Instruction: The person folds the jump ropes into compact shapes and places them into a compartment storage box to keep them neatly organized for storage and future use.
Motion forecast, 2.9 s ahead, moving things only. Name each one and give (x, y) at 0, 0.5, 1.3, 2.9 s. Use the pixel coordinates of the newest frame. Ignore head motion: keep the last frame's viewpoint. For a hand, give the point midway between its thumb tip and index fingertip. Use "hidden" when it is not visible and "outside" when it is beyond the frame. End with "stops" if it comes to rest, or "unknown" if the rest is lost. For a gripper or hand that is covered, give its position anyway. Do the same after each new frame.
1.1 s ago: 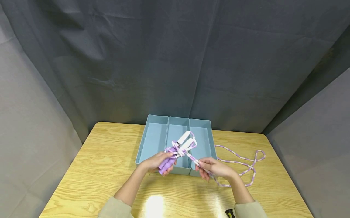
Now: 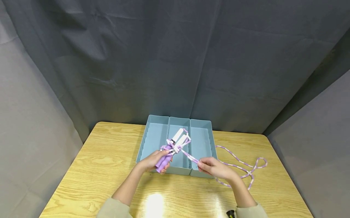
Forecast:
purple and white beaded jump rope: (174, 149) (175, 152) (181, 161) (185, 173)
left hand: (176, 155) (177, 158) (180, 168) (182, 179)
right hand: (204, 167) (202, 166) (198, 156) (191, 158)

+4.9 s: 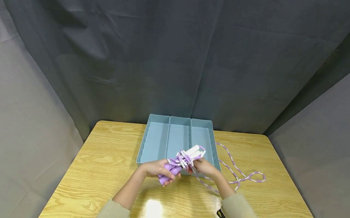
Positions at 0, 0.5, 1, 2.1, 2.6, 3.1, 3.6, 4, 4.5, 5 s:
purple and white beaded jump rope: (183, 160) (181, 157) (180, 155) (177, 149) (181, 153) (182, 156) (183, 159) (185, 166) (187, 174) (188, 178)
left hand: (181, 175) (181, 172) (181, 169) (181, 165) (182, 168) (183, 171) (182, 174) (181, 181) (182, 186) (181, 189)
right hand: (194, 163) (192, 166) (195, 171) (200, 171) (200, 165) (201, 161) (203, 160) (201, 158) (195, 157) (193, 158)

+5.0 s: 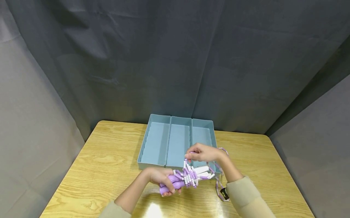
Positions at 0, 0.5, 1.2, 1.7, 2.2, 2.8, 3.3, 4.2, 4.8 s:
purple and white beaded jump rope: (189, 177) (188, 176) (187, 173) (186, 165) (185, 160) (182, 153) (177, 148) (174, 145) (174, 145)
left hand: (182, 189) (180, 188) (180, 185) (181, 180) (182, 176) (182, 171) (180, 165) (178, 161) (178, 161)

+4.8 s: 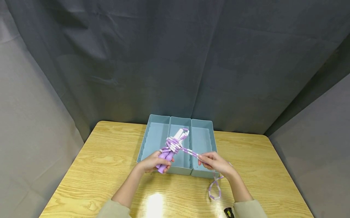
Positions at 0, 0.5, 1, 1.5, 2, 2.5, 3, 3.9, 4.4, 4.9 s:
purple and white beaded jump rope: (174, 145) (176, 148) (179, 152) (181, 158) (185, 166) (186, 169) (186, 170) (185, 170) (184, 166) (183, 159)
left hand: (177, 161) (178, 163) (179, 167) (179, 174) (179, 180) (179, 183) (178, 184) (178, 183) (177, 180) (179, 175)
right hand: (204, 160) (201, 159) (198, 156) (200, 156) (201, 157) (199, 155) (197, 155) stops

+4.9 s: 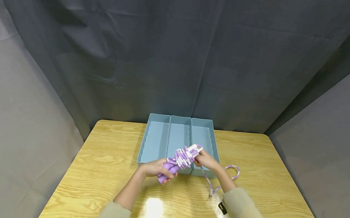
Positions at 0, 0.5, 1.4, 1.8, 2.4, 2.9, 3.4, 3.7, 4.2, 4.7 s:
purple and white beaded jump rope: (183, 159) (178, 153) (177, 150) (177, 150) (175, 148) (175, 148) (178, 149) (180, 153) (183, 159) (185, 163)
left hand: (179, 175) (177, 170) (177, 168) (177, 167) (176, 165) (176, 164) (177, 166) (178, 169) (179, 174) (178, 177)
right hand: (196, 154) (196, 155) (202, 159) (201, 161) (205, 164) (203, 160) (200, 161) (199, 160) (202, 159) (200, 157)

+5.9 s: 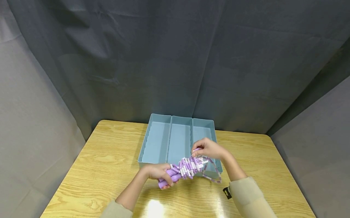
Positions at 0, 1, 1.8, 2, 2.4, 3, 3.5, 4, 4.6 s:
purple and white beaded jump rope: (187, 168) (187, 168) (185, 164) (185, 163) (182, 156) (181, 152) stops
left hand: (179, 182) (179, 182) (179, 178) (179, 178) (180, 173) (180, 169) stops
right hand: (197, 154) (198, 155) (200, 156) (203, 158) (200, 160) (199, 162) (199, 164) (200, 168) (199, 171)

